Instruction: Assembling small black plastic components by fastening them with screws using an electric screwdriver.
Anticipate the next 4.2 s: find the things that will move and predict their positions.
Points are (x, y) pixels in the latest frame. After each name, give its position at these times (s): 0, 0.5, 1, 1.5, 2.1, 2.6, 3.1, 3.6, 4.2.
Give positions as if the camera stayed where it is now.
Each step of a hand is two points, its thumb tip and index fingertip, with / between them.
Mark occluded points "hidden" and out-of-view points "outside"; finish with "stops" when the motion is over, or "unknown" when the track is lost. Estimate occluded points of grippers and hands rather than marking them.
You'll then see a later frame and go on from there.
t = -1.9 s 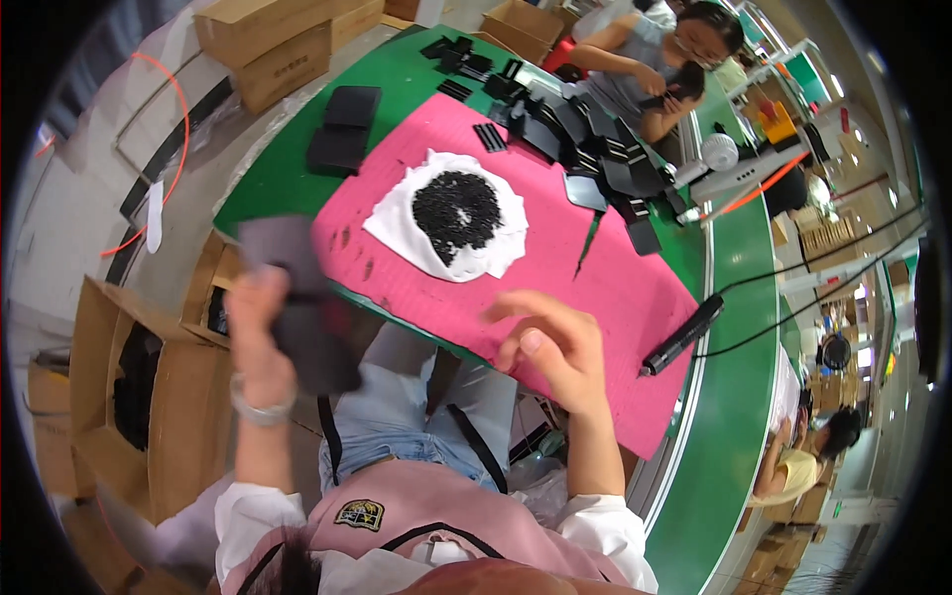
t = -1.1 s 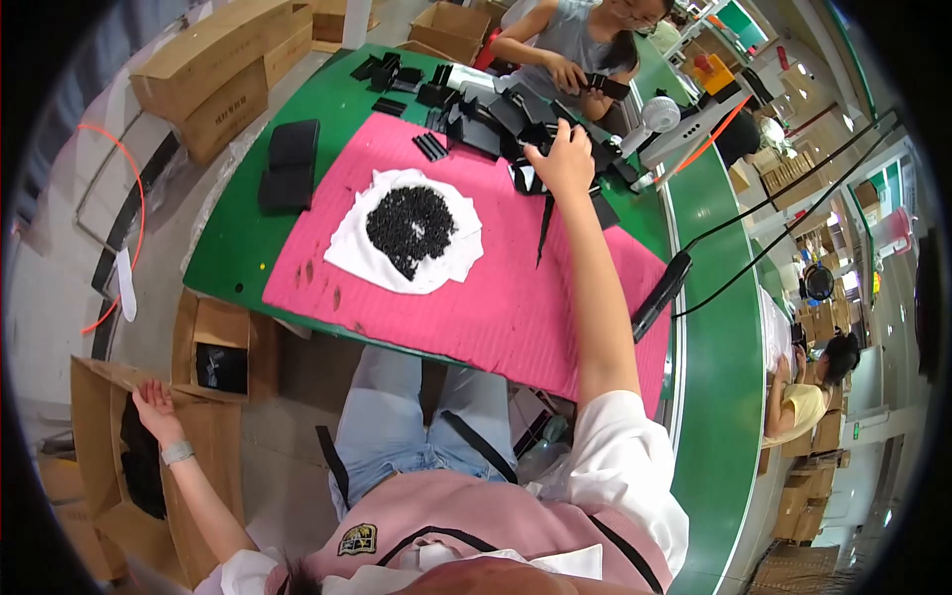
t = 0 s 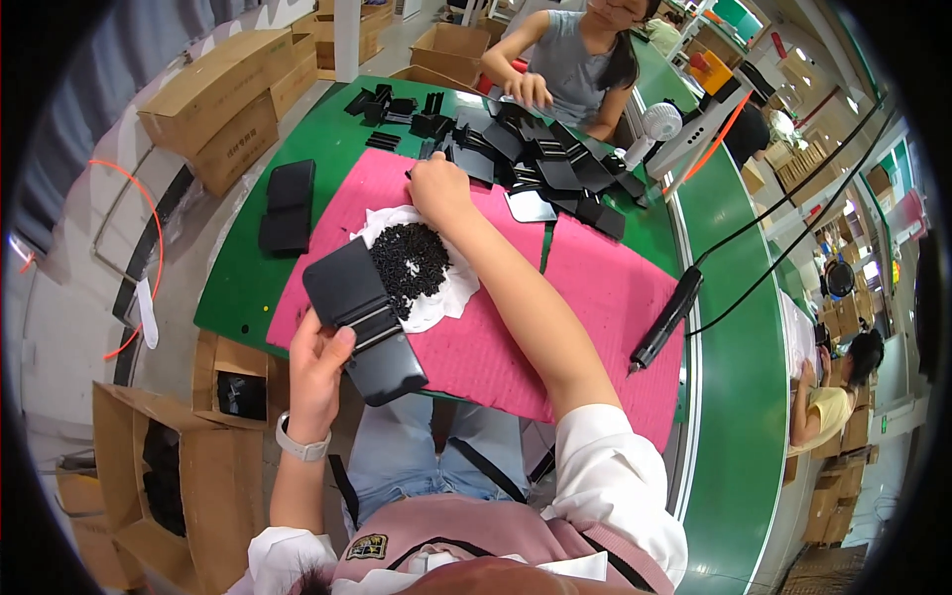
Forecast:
black electric screwdriver: (666, 318) (666, 318) (666, 318) (666, 318) (663, 311) (687, 289) (678, 310) (660, 294) (648, 283)
black hinged plastic stand: (364, 321) (411, 311) (480, 321) (495, 329) stops
small black ribbed hinge cover: (412, 174) (475, 228) (483, 314) (501, 317) stops
left hand: (347, 325)/(345, 287) (388, 302)/(398, 273) (472, 317)/(472, 283) (454, 278)/(444, 270) (406, 237)/(399, 237) (432, 257)/(428, 254) (507, 342)/(507, 346) (499, 336)/(496, 328) (480, 321)/(478, 312)
right hand: (413, 181)/(423, 179) (482, 218)/(461, 216) (491, 318)/(489, 294) (613, 297)/(622, 286) (649, 300)/(685, 294) (682, 276)/(671, 241) (725, 307)/(690, 240) (680, 274)/(651, 223) (586, 277)/(597, 236)

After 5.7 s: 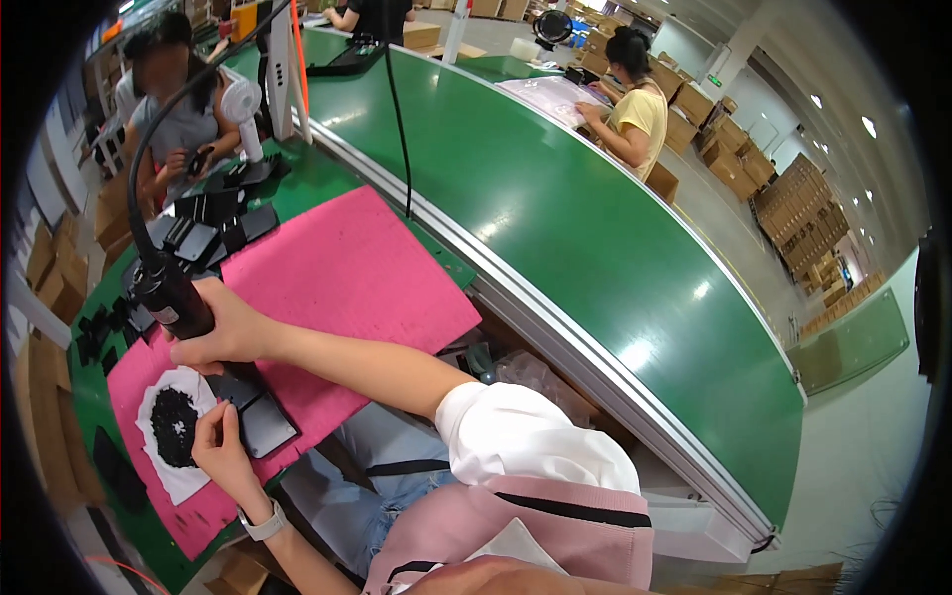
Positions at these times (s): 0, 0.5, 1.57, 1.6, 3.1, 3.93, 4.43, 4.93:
black electric screwdriver: (186, 315) (183, 321) (229, 311) (229, 313) (162, 335) (346, 237) stops
black hinged plastic stand: (253, 408) (253, 408) (253, 408) (253, 408) (265, 404) (255, 436) (245, 500) outside
left hand: (227, 409)/(225, 404) (221, 405)/(218, 402) (244, 429)/(239, 428) (242, 428)/(239, 429) (237, 406)/(226, 413) (245, 441)/(221, 441) (215, 519)/(245, 519) outside
right hand: (178, 366)/(173, 336) (177, 369)/(173, 347) (216, 305)/(199, 295) (220, 297)/(202, 288) (161, 391)/(154, 361) (281, 383)/(225, 338) (253, 511)/(256, 476) (272, 511)/(269, 506)

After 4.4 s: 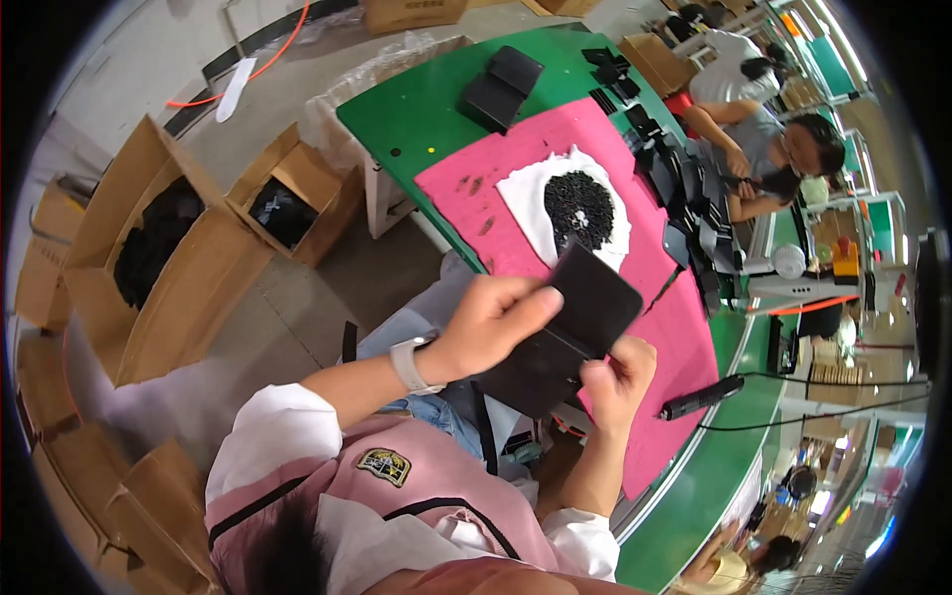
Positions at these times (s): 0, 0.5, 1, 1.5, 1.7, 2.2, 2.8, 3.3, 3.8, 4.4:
black hinged plastic stand: (561, 330) (134, 197) hidden hidden hidden hidden hidden hidden hidden hidden
black hinged plastic stand: hidden hidden hidden (714, 233) (595, 221) (493, 172) (505, 187) (567, 267) (613, 311) (625, 330)
small black ribbed hinge cover: hidden hidden hidden hidden hidden (600, 102) (595, 129) (598, 266) (623, 311) (634, 330)
left hand: (555, 296)/(540, 326) (115, 214)/(137, 197) (176, 172)/(187, 165) (540, 177)/(547, 169) (601, 229)/(605, 217) (488, 160)/(494, 139) (497, 165)/(506, 155) (569, 247)/(573, 236) (606, 260)/(594, 240) (600, 196)/(596, 190)
right hand: (576, 362)/(591, 356) (531, 347)/(529, 339) (697, 223)/(727, 217) (702, 263)/(725, 247) (606, 292)/(623, 254) (610, 107)/(615, 95) (603, 136)/(604, 125) (589, 292)/(611, 270) (608, 334)/(628, 321) (712, 390)/(731, 399)

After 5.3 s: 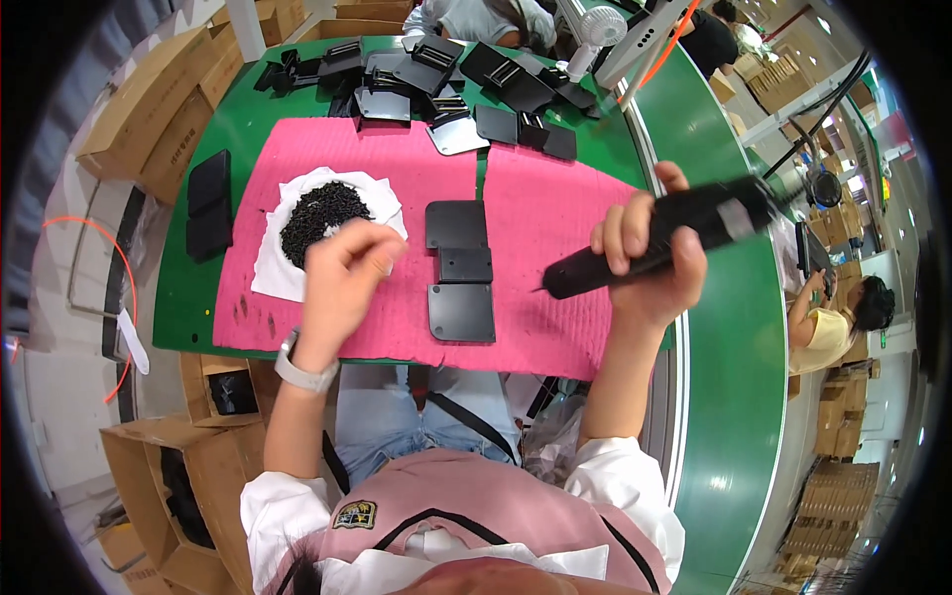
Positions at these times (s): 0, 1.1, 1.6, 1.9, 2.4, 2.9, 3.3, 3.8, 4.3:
black electric screwdriver: (657, 238) (608, 221) (590, 205) (579, 194) (570, 178) (568, 178) (563, 178) (562, 179) (570, 191)
left hand: (396, 248)/(395, 247) (433, 272)/(425, 265) (440, 274)/(431, 277) (440, 275)/(429, 279) (439, 275)/(427, 283) (438, 277)/(427, 284) (437, 277)/(426, 284) (437, 278)/(426, 285) (437, 272)/(430, 276)
right hand: (693, 239)/(655, 157) (611, 225)/(596, 177) (554, 211)/(556, 175) (546, 197)/(548, 174) (520, 185)/(519, 169) (522, 193)/(518, 171) (517, 193)/(518, 172) (519, 197)/(524, 184) (533, 210)/(525, 170)

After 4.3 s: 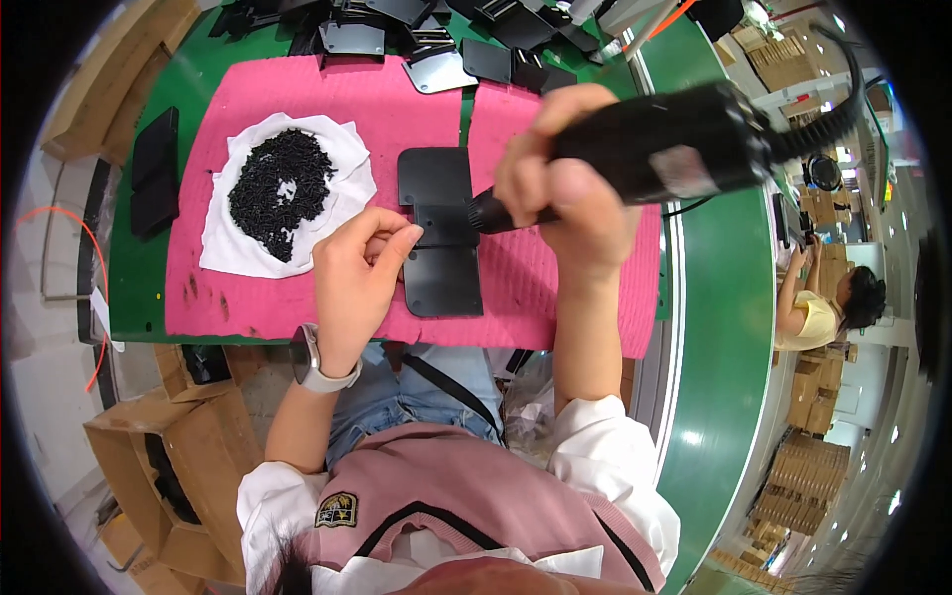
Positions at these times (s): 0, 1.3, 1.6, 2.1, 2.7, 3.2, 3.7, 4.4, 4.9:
black electric screwdriver: (628, 156) (585, 151) (546, 113) (544, 125) (633, 203) (644, 209) stops
black hinged plastic stand: (440, 232) (440, 232) (440, 232) (440, 232) (448, 241) (366, 290) (125, 412) hidden hidden
black hinged plastic stand: (518, 68) (518, 68) (518, 68) (518, 68) (518, 68) (518, 68) (518, 68) (514, 63) (343, 235)
left hand: (412, 231)/(403, 236) (414, 220)/(399, 189) (417, 225)/(399, 201) (414, 225)/(400, 204) (429, 282)/(401, 216) (340, 314)/(248, 231) (105, 420)/(109, 394) (103, 425)/(103, 415) (329, 287)/(318, 205)
right hand: (552, 169)/(536, 111) (561, 140)/(523, 101) (432, 141)/(452, 115) (406, 178)/(428, 147) (624, 214)/(660, 174) (371, 340)/(375, 292) (384, 333)/(367, 315) (514, 89)/(528, 40) (388, 233)/(404, 150)

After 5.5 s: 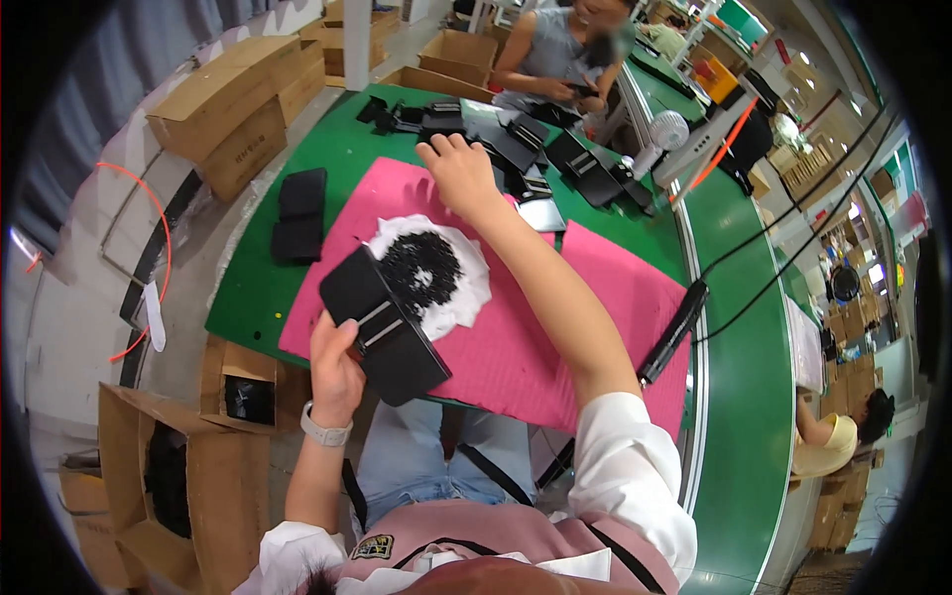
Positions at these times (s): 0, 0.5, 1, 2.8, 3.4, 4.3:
black hinged plastic stand: (382, 326) (398, 328) (448, 325) (504, 352) (504, 338) (522, 346)
small black plastic bracket: hidden (439, 177) (543, 231) (573, 270) stops
left hand: (351, 321)/(354, 282) (383, 321)/(388, 292) (430, 318)/(435, 291) (487, 317)/(501, 309) (492, 315)/(500, 300) (468, 292)/(456, 278)
right hand: (441, 168)/(428, 151) (462, 193)/(453, 182) (564, 260)/(561, 248) (549, 347)/(535, 333) (526, 356)/(531, 332) (532, 360)/(538, 336)

